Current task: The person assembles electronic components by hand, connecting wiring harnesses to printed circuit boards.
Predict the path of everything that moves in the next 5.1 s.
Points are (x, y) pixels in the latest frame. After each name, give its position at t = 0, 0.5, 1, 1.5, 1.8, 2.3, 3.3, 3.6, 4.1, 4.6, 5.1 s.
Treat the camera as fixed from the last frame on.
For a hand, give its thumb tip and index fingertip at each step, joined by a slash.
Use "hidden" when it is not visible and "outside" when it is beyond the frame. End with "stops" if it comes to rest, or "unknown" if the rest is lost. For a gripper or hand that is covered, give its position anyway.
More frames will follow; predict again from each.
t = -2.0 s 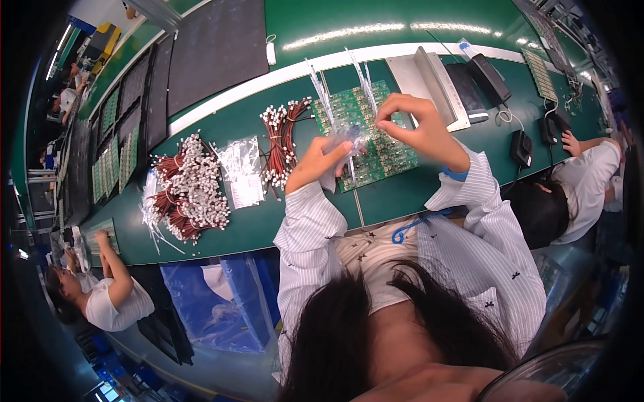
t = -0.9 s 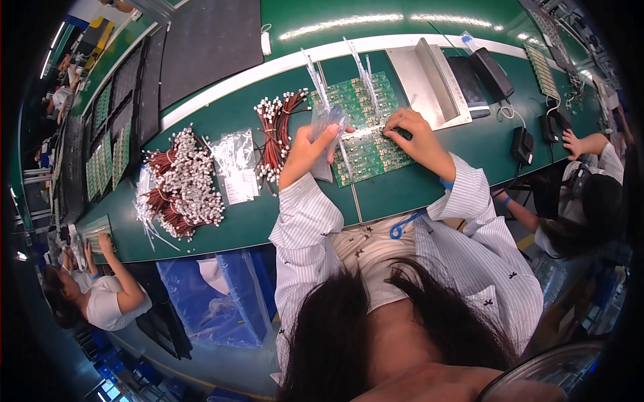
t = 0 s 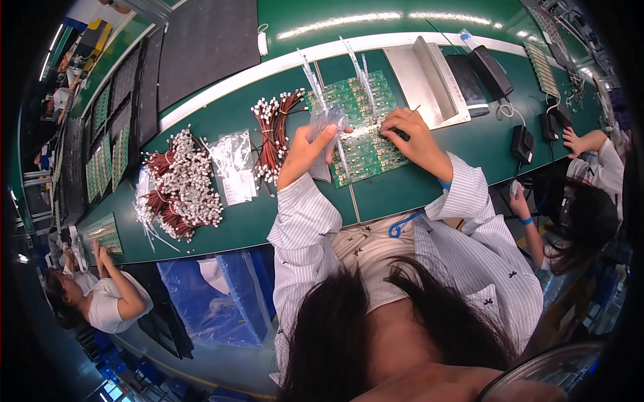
green circuit board panel: (359, 128) (359, 128) (359, 128) (359, 128) (356, 125) (352, 98) stops
clear plastic bag of flat cables: (324, 141) (324, 141) (324, 141) (324, 142) (321, 139) (328, 142) (331, 148) (336, 153) stops
white flat ribbon cable: (402, 119) (397, 132) (391, 146) (385, 134) hidden hidden hidden hidden hidden hidden hidden
right hand: (387, 134)/(388, 131) (386, 135)/(385, 131) (386, 139)/(384, 132) (384, 137)/(382, 132) (386, 162)/(384, 130) (380, 120)/(379, 91) (383, 97)/(382, 93) (366, 128)/(363, 120) (365, 127)/(366, 119) (379, 118)/(378, 111) (395, 122)/(391, 114)

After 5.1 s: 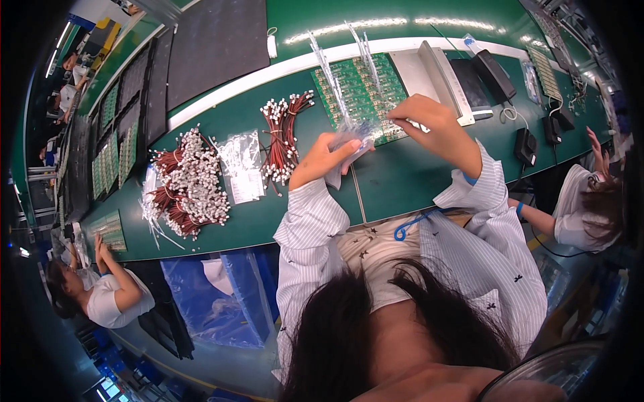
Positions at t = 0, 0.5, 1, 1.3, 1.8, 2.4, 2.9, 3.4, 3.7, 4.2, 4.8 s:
clear plastic bag of flat cables: (346, 151) (342, 150) (340, 148) (341, 148) (339, 148) (327, 150) (329, 150) (337, 159) (339, 159) (343, 152) (342, 147)
white flat ribbon cable: (378, 124) (447, 90) (412, 92) (396, 91) (386, 90) hidden hidden hidden hidden hidden hidden
white flat ribbon cable: hidden hidden hidden hidden hidden hidden hidden hidden hidden (384, 133) (436, 110)
left hand: (361, 142)/(368, 149) (356, 141)/(365, 148) (356, 139)/(364, 145) (357, 138)/(365, 146) (354, 138)/(362, 146) (341, 141)/(346, 148) (343, 140)/(350, 149) (350, 152)/(352, 162) (353, 151)/(360, 157) (354, 146)/(362, 153) (354, 139)/(363, 145)
right hand: (401, 124)/(398, 116) (435, 93)/(437, 86) (400, 117)/(401, 114) (394, 116)/(396, 113) (391, 117)/(393, 114) (381, 123)/(385, 120) (380, 121)/(382, 114) (365, 150)/(364, 136) (380, 139)/(380, 132) (404, 140)/(404, 136) (423, 123)/(422, 119)

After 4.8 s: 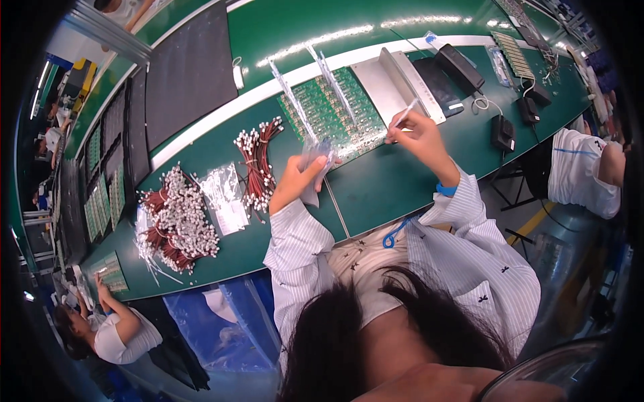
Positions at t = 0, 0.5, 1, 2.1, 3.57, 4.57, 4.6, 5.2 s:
white flat ribbon cable: (404, 116) (372, 112) (381, 149) (358, 125) hidden hidden hidden hidden
white flat ribbon cable: hidden hidden hidden hidden hidden (415, 109) (418, 108) (384, 144)
right hand: (391, 131)/(391, 127) (369, 138)/(368, 136) (370, 140)/(368, 136) (369, 144)/(367, 136) (347, 147)/(344, 140) (405, 106)/(403, 99) (409, 104)/(407, 100) (377, 147)/(375, 144)

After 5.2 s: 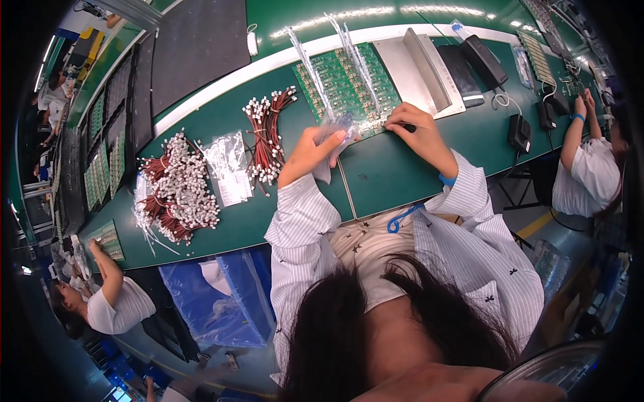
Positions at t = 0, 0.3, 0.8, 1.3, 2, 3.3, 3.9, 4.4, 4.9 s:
green circuit board panel: (346, 90) (346, 90) (346, 90) (346, 90) (346, 90) (347, 105) (329, 122) (331, 133) (329, 138)
clear plastic bag of flat cables: (332, 144) (331, 145) (330, 146) (339, 143) (302, 145) (292, 139) stops
metal plate with handle: (420, 75) (420, 75) (420, 75) (420, 75) (420, 75) (420, 75) (421, 94) (433, 133) (470, 135)
white flat ribbon cable: (401, 125) (414, 132) (402, 146) (407, 143) (393, 145) (402, 165) (374, 181) (373, 213) (381, 215)
left hand: (345, 133)/(354, 141) (346, 133)/(355, 141) (344, 133)/(352, 138) (354, 135)/(359, 141) (303, 126)/(306, 121) (319, 136)/(312, 128) (289, 161)/(285, 147) (285, 176)/(279, 159) (286, 181)/(283, 164)
right hand: (393, 127)/(391, 124) (392, 129)/(390, 126) (393, 136)/(386, 129) (395, 129)/(390, 125) (392, 131)/(388, 125) (419, 156)/(413, 139) (432, 126)/(436, 117) (430, 130)/(440, 135) (484, 131)/(490, 149)

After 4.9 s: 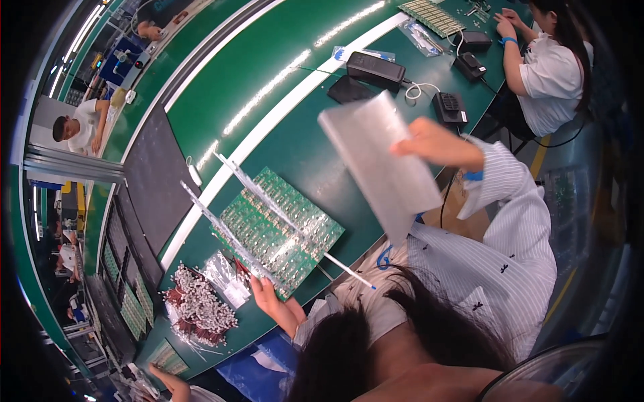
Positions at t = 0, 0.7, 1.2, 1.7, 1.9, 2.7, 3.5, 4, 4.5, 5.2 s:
green circuit board panel: (279, 231) (319, 203) (318, 199) (319, 200) (317, 191) (324, 171) (291, 178) stops
metal plate with handle: (380, 166) (422, 38) (395, 47) (398, 56) (387, 62) stops
banded bundle of red and black wires: (235, 254) (235, 254) (235, 254) (235, 254) (235, 254) (235, 254) (235, 254) (235, 254) (238, 248) (209, 283)
white flat ribbon cable: (349, 270) (390, 234) (390, 224) (393, 217) (388, 195) (369, 121) (326, 113) stops
left hand: (262, 280)/(257, 266) (307, 248)/(299, 238) (311, 242)/(304, 233) (321, 241)/(312, 232) (323, 233)/(315, 220) (366, 208)/(355, 187) (229, 254)/(228, 257) (215, 259)/(209, 257) (238, 244)/(231, 251) (203, 272)/(198, 254)
right hand: (393, 151)/(415, 157) (414, 32)/(423, 33) (392, 42)/(397, 38) (393, 49)/(399, 43) (387, 44)/(384, 35) (383, 169)/(373, 173) (358, 152)/(358, 162) (358, 152)/(358, 162) (357, 151)/(357, 161) (360, 154)/(347, 144)

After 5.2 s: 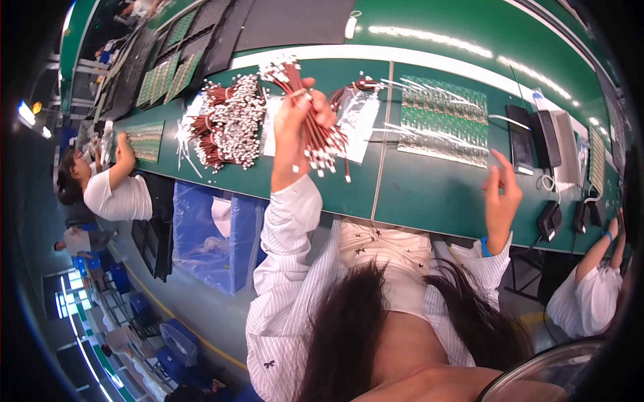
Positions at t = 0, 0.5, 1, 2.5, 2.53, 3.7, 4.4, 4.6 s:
banded bundle of red and black wires: (305, 113) (336, 134) (328, 156) (354, 164) (354, 162) (337, 148) (347, 112) (351, 112)
single red and black wire: hidden (387, 154) (380, 162) (431, 143) (435, 141) (395, 169) (392, 140) (394, 143)
left hand: (301, 99)/(311, 81) (328, 120)/(335, 105) (345, 144)/(353, 137) (379, 165)/(383, 159) (377, 164)/(381, 158) (363, 148)/(363, 150) (367, 97)/(367, 102) (374, 98)/(377, 97)
right hand: (494, 169)/(493, 152) (397, 180)/(395, 190) (402, 185)/(397, 197) (426, 146)/(414, 142) (430, 144)/(418, 140) (428, 199)/(431, 195) (411, 195)/(414, 200) (407, 195)/(412, 203)

